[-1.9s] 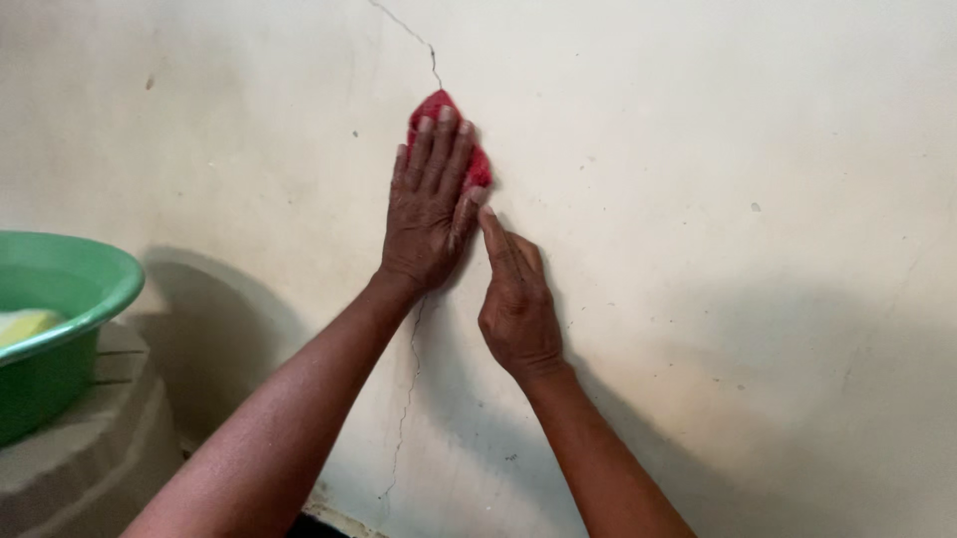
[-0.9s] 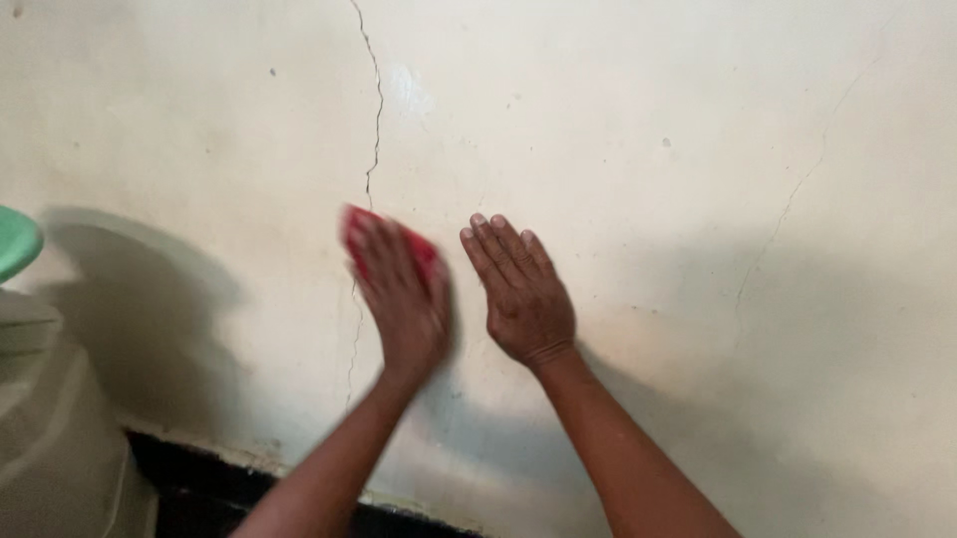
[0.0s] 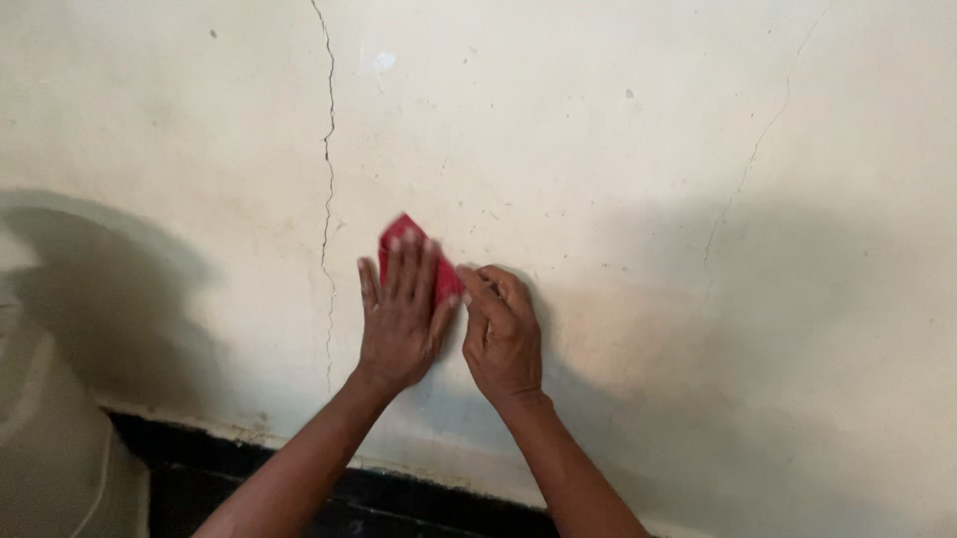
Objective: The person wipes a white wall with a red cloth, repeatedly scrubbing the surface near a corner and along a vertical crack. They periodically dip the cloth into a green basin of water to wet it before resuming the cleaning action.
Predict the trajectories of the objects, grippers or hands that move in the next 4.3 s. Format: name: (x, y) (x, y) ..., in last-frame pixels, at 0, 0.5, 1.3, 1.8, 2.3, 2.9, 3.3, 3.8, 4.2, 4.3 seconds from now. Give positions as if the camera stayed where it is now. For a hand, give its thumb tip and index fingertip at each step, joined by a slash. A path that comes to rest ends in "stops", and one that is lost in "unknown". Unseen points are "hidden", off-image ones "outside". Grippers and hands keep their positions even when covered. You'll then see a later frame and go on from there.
red cloth: (417, 263) (416, 248) (427, 274) (452, 233) (458, 242) (350, 345) (348, 393) (370, 347) (353, 383) (393, 264)
left hand: (452, 297)/(426, 242) (442, 280)/(418, 216) (370, 290)/(360, 251) (337, 315)/(320, 271) (331, 329)/(317, 287) (293, 350)/(288, 312) (270, 344)/(261, 308) (271, 352)/(267, 311) (291, 362)/(289, 322) (299, 361)/(293, 323)
right hand: (477, 298)/(463, 269) (433, 373)/(430, 344) (385, 304)/(426, 258) (440, 299)/(422, 268) (445, 320)/(420, 282) (371, 365)/(345, 337) (366, 422)/(340, 391) (385, 373)/(369, 335) (366, 399)/(347, 365) (392, 325)/(384, 287)

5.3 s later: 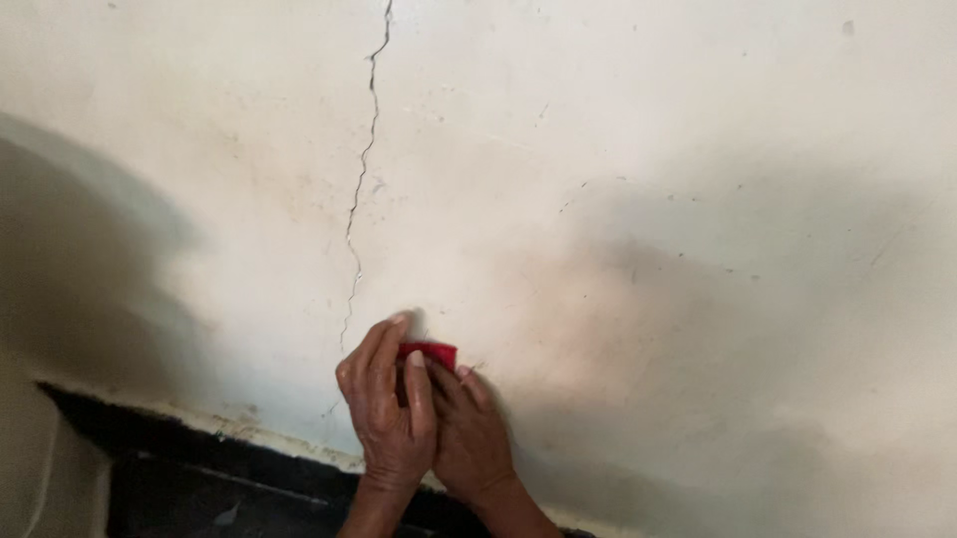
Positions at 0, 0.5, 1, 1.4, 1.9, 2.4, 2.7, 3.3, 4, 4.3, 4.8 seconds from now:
red cloth: (426, 368) (456, 310) (441, 282) (435, 270) (411, 299) (443, 273) (452, 345) (464, 300) (334, 284) (365, 290) (443, 275)
left hand: (412, 351)/(394, 313) (436, 328)/(429, 308) (460, 328)/(446, 278) (468, 319)/(440, 266) (466, 330)/(448, 275) (455, 325)/(452, 269) (478, 386)/(471, 329) (504, 387)/(492, 331) (425, 365)/(407, 310) (385, 359)/(361, 308) (462, 350)/(454, 294)
right hand: (409, 398)/(413, 352) (446, 371)/(442, 319) (456, 385)/(463, 305) (389, 374)/(445, 300) (347, 369)/(420, 295) (383, 371)/(457, 309) (401, 372)/(465, 312) (430, 379)/(497, 318) (313, 367)/(369, 290) (314, 377)/(382, 296) (392, 344)/(472, 289)

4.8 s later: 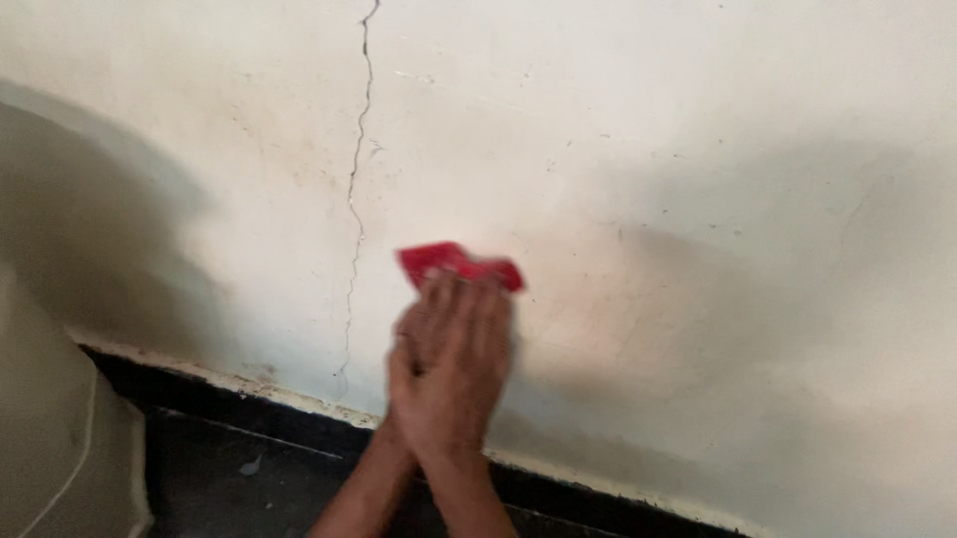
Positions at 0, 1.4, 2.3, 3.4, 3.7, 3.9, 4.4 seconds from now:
red cloth: (458, 272) (458, 318) (564, 308) (465, 314) (432, 306) (469, 311) (446, 309)
left hand: (475, 342)/(468, 289) (454, 340)/(470, 285) (459, 309)/(436, 311) (424, 298)/(439, 320) (406, 306)/(417, 306) (410, 311)/(406, 301) (389, 312)/(383, 301)
right hand: (410, 337)/(485, 285) (382, 364)/(476, 314) (606, 331)/(588, 283) (479, 329)/(466, 296) (462, 310)/(442, 297) (454, 313)/(452, 302) (427, 315)/(418, 302)

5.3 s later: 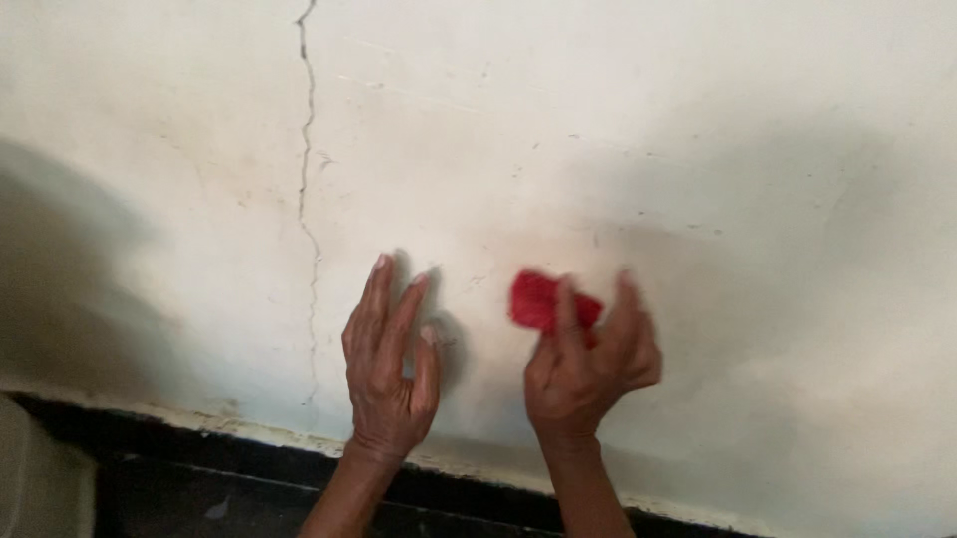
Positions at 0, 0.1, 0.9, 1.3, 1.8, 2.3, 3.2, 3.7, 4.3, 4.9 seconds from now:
red cloth: (552, 303) (595, 306) (640, 306) (636, 270) (495, 300) (615, 279) (505, 216) (645, 217) (625, 191) (569, 181)
left hand: (418, 329)/(415, 277) (450, 310)/(450, 253) (568, 246)/(607, 187) (586, 265)/(625, 183) (554, 253)/(589, 172) (583, 191)/(626, 98) (517, 237)/(527, 149) (544, 269)/(540, 186) (618, 250)/(626, 183) (552, 221)/(573, 164)
right hand: (531, 333)/(540, 304) (544, 325)/(551, 306) (538, 322)/(578, 280) (522, 303)/(535, 266) (538, 296)/(544, 265) (496, 307)/(504, 260) (490, 266)/(497, 219) (562, 226)/(611, 177) (596, 262)/(632, 202) (631, 345)/(618, 318)

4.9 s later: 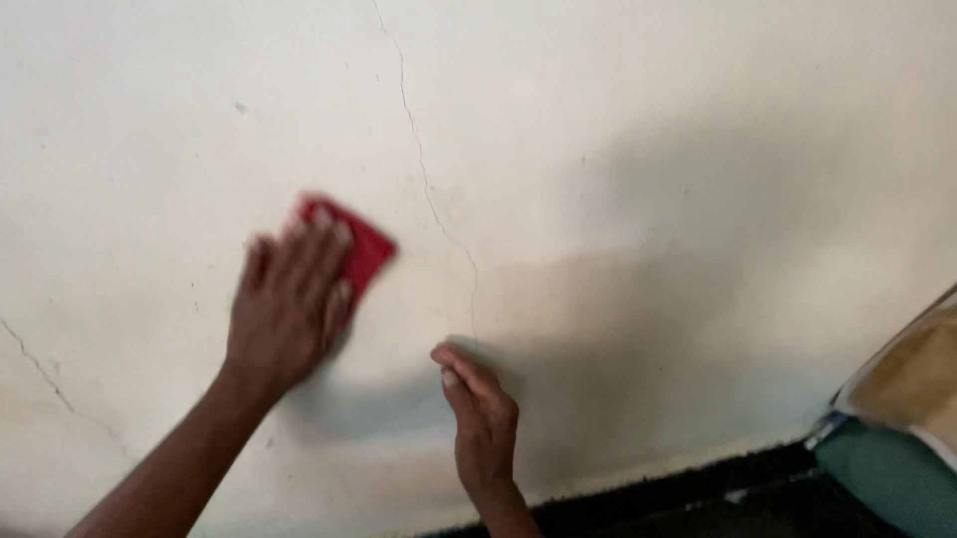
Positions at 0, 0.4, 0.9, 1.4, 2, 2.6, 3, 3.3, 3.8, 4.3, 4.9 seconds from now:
red cloth: (341, 251) (267, 185) (354, 332) (220, 215) (444, 200) (465, 301) (475, 372) (482, 125) (507, 145) (552, 234) (519, 407)
left hand: (342, 290)/(336, 235) (317, 255)/(298, 205) (327, 330)/(351, 302) (260, 276)/(255, 250) (414, 277)/(435, 226) (415, 323)/(456, 280) (445, 390)/(489, 355) (487, 211)/(481, 140) (474, 241)/(505, 174) (486, 307)/(539, 267) (515, 384)/(550, 338)
right hand: (459, 371)/(451, 347) (441, 355)/(416, 342) (417, 349)/(390, 342) (479, 312)/(455, 327) (585, 314)/(552, 320) (599, 328)/(563, 329) (615, 329)/(573, 327) (630, 328)/(584, 323) (656, 336)/(602, 318) (643, 345)/(608, 320) (654, 360)/(627, 329)

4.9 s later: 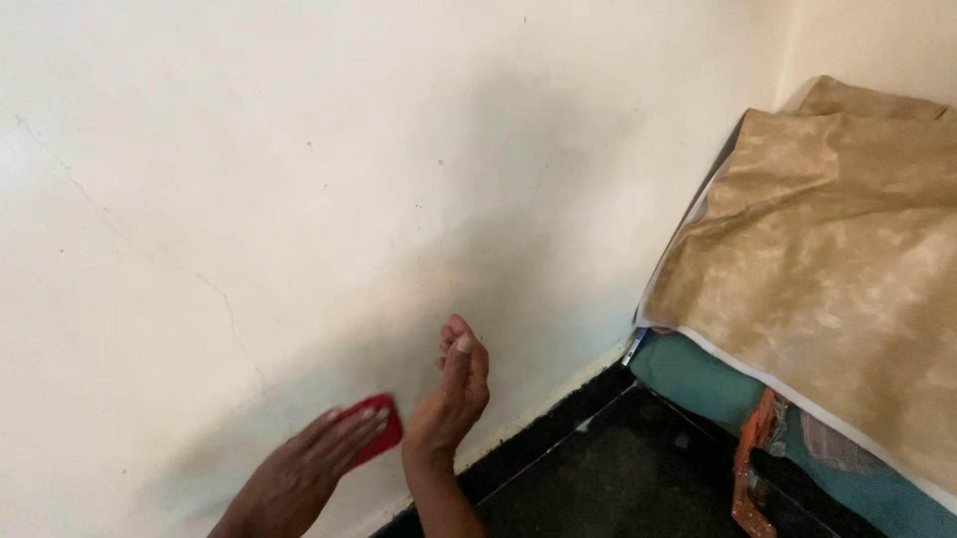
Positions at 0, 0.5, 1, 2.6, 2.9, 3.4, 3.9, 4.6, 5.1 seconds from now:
red cloth: (363, 430) (361, 425) (368, 346) (343, 264) (359, 365) (376, 325) (360, 309) (456, 304) (319, 382)
left hand: (353, 410)/(378, 352) (355, 459)/(395, 401) (319, 399)/(376, 347) (341, 327)/(353, 256) (354, 410)/(388, 351) (359, 267)/(397, 204) (363, 268)/(399, 193) (380, 285)/(416, 218) (374, 255)/(406, 194)
right hand: (461, 340)/(443, 320) (459, 337)/(443, 316) (464, 340)/(451, 316) (461, 339)/(457, 311) (414, 354)/(413, 327) (356, 357)/(379, 308) (341, 363)/(372, 305) (320, 355)/(382, 299) (319, 446)/(308, 381)

